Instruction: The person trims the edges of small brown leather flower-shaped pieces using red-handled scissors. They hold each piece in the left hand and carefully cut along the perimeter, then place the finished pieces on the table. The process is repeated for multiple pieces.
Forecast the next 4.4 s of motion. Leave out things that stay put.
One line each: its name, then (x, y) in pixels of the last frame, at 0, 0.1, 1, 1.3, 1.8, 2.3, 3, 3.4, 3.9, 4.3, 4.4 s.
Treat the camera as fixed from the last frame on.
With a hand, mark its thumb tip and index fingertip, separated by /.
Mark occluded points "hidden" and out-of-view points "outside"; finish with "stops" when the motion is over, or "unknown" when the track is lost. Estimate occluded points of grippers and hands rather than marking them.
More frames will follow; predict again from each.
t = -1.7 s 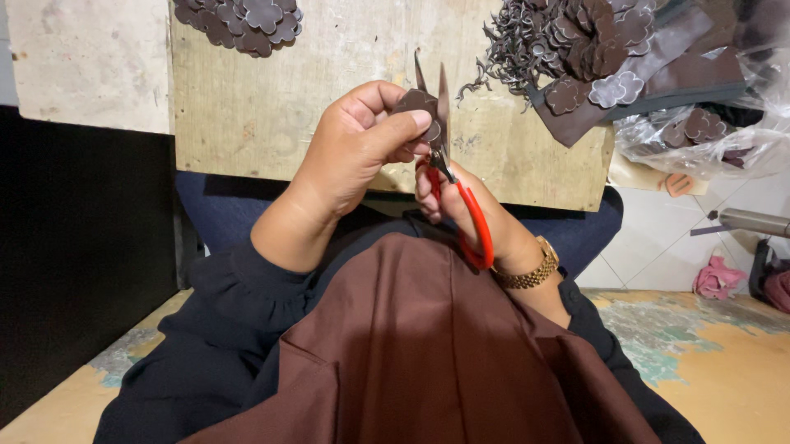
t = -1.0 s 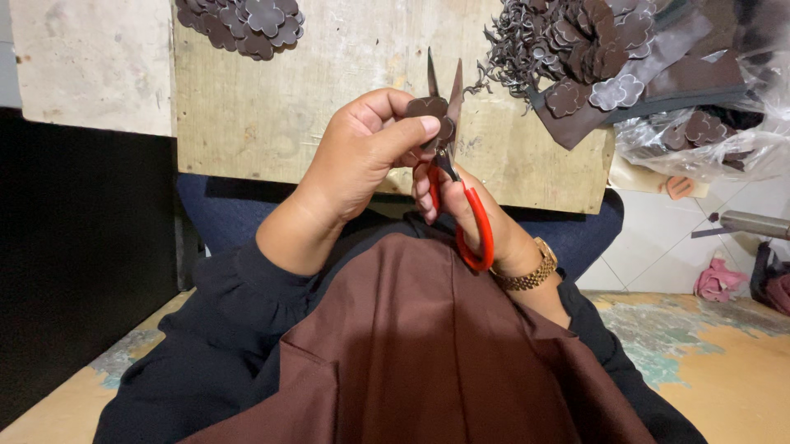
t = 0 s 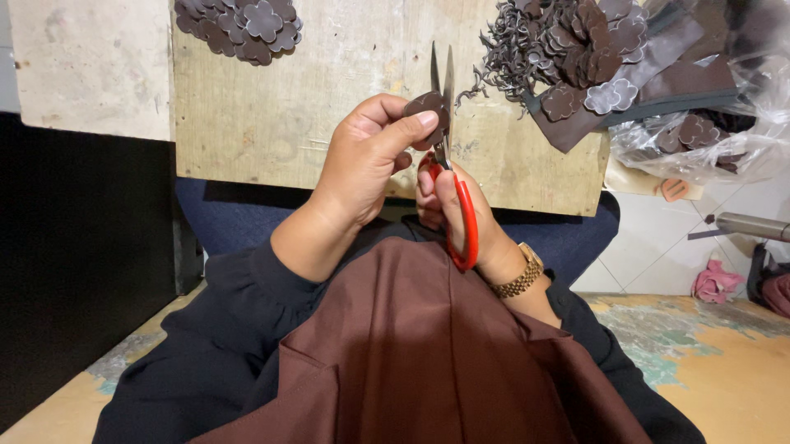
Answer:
red-handled scissors: (443, 157) (442, 158) (432, 166) (430, 166) (431, 162) (427, 166) (426, 167) (428, 163) (424, 165) (433, 162) (432, 164)
brown leather flower piece: (425, 118) (422, 119) (402, 119) (403, 122) (405, 122) (396, 121) (394, 115) (394, 114) (387, 112) (402, 103) (403, 108)
left hand: (427, 117)/(420, 119) (424, 117)/(418, 119) (404, 107)/(406, 113) (405, 111)/(406, 117) (407, 113)/(408, 115) (401, 113)/(404, 117) (400, 111)/(401, 117) (404, 109)/(401, 116) (396, 108)/(395, 115) (407, 114)/(411, 120) (408, 116)/(411, 122)
right hand: (445, 170)/(426, 192) (445, 172)/(428, 193) (438, 180)/(416, 202) (436, 184)/(415, 199) (436, 181)/(420, 201) (435, 183)/(422, 204) (433, 184)/(417, 206) (435, 181)/(420, 203) (432, 182)/(419, 205) (440, 178)/(423, 201) (439, 180)/(421, 200)

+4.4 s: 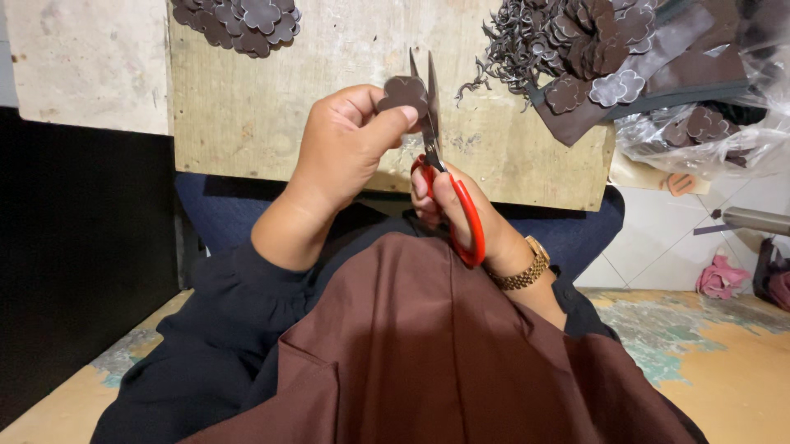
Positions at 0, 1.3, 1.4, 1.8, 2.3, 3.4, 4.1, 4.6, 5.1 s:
red-handled scissors: (433, 158) (428, 160) (430, 162) (431, 160) (431, 161) (430, 160) (420, 104) (424, 140) (425, 153)
brown leather flower piece: (404, 101) (401, 99) (406, 102) (404, 102) (402, 101) (407, 109) (354, 79) (377, 87) (396, 106)
left hand: (408, 109)/(411, 115) (404, 105)/(401, 121) (407, 111)/(400, 129) (406, 109)/(405, 122) (405, 108)/(406, 119) (408, 111)/(407, 108) (363, 85)/(356, 60) (371, 91)/(368, 86) (394, 110)/(389, 106)
right hand: (440, 174)/(422, 195) (436, 178)/(422, 202) (436, 183)/(419, 199) (439, 178)/(424, 200) (439, 179)/(425, 200) (434, 185)/(408, 186) (394, 148)/(451, 90) (407, 173)/(420, 152) (437, 193)/(399, 169)

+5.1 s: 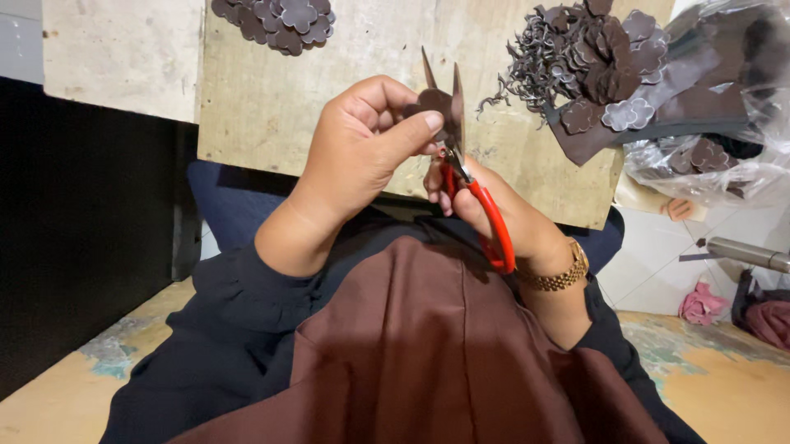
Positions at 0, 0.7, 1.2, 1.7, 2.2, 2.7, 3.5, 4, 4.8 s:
brown leather flower piece: (431, 113) (435, 115) (444, 121) (449, 121) (448, 120) (445, 115) (441, 109) (427, 107) (416, 113)
left hand: (429, 117)/(423, 113) (438, 116)/(432, 114) (441, 119)/(443, 121) (446, 119)/(444, 128) (445, 116)/(448, 118) (445, 111)/(447, 115) (436, 107)/(445, 103) (428, 97)/(432, 103) (420, 103)/(418, 117)
right hand: (468, 199)/(424, 174) (468, 198)/(428, 185) (473, 186)/(432, 186) (469, 174)/(434, 185) (469, 176)/(435, 185) (461, 171)/(431, 188) (464, 170)/(442, 189) (457, 177)/(438, 195) (454, 183)/(430, 200)

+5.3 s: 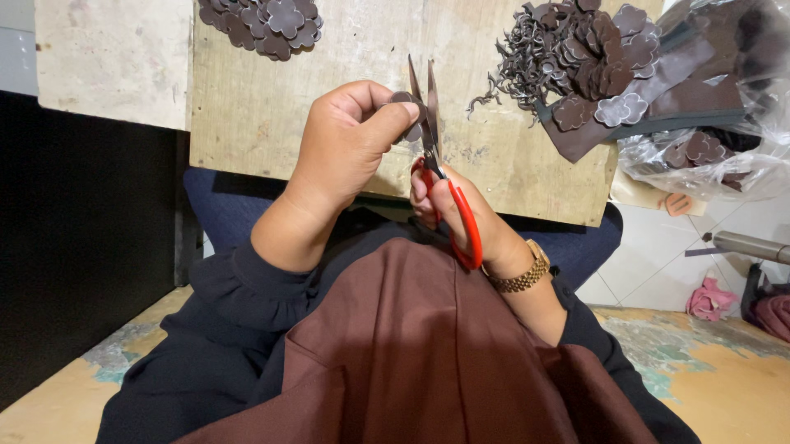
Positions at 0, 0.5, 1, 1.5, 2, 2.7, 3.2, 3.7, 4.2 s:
red-handled scissors: (432, 162) (432, 159) (465, 145) (438, 165) stops
brown leather flower piece: (405, 116) (401, 114) (403, 92) (414, 98) (408, 100) (413, 105) (411, 102) (408, 103) (406, 99)
left hand: (410, 107)/(409, 115) (406, 104)/(403, 117) (404, 100)/(408, 79) (409, 105)/(411, 77) (412, 114)/(402, 73) (422, 115)/(396, 80) (419, 111)/(391, 83) (416, 112)/(388, 82) (411, 112)/(382, 74)
right hand: (440, 182)/(419, 198) (439, 179)/(424, 201) (466, 162)/(442, 179) (443, 193)/(414, 189) (442, 192)/(411, 188) (436, 192)/(413, 198) (443, 182)/(424, 202) stops

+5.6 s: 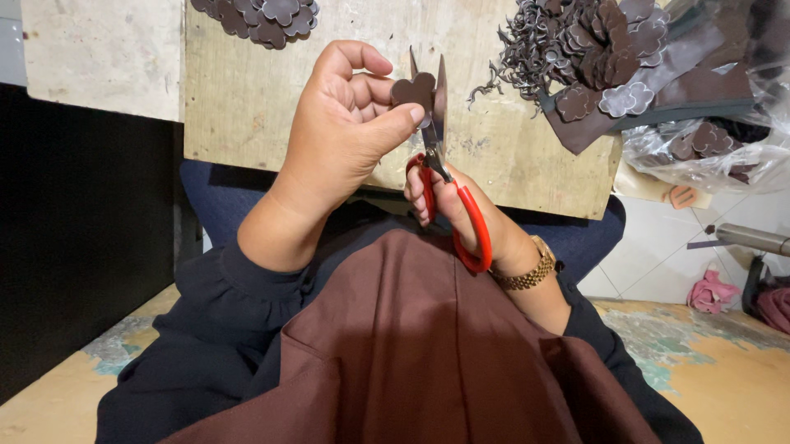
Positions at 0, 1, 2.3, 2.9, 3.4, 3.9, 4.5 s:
brown leather flower piece: (413, 99) (416, 104) (418, 104) (424, 101) (425, 110) stops
left hand: (413, 113)/(385, 65) (416, 115)/(386, 71) (416, 112)/(394, 74) (423, 116)/(403, 83) (424, 114)/(415, 101) (428, 117)/(420, 106) (425, 112)/(419, 109)
right hand: (449, 187)/(416, 195) (448, 189)/(416, 194) (443, 183)/(407, 182) (452, 189)/(405, 163) (455, 192)/(407, 169) (452, 181)/(413, 174) (453, 180)/(425, 191)

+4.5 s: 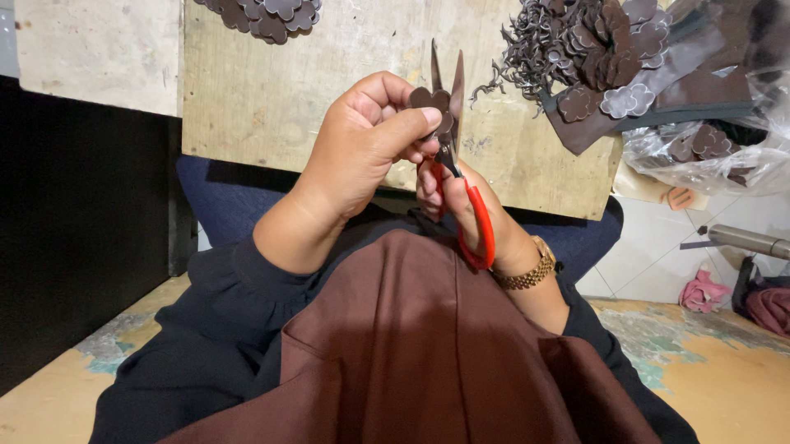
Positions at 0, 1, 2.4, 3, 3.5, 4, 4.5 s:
red-handled scissors: (447, 154) (446, 148) (506, 128) (548, 138) (550, 132) (553, 134) (602, 162)
brown leather flower piece: (430, 112) (425, 108) (407, 83) (326, 14) (304, 7) hidden hidden
left hand: (430, 111)/(423, 107) (422, 104)/(414, 102) (378, 76)/(415, 49) (327, 12)/(324, 5) outside outside (494, 143)/(477, 55)
right hand: (457, 180)/(427, 190) (449, 169)/(433, 190) (510, 136)/(480, 157) (549, 128)/(511, 148) (544, 122)/(511, 142) (542, 122)/(512, 142) (595, 150)/(563, 160)

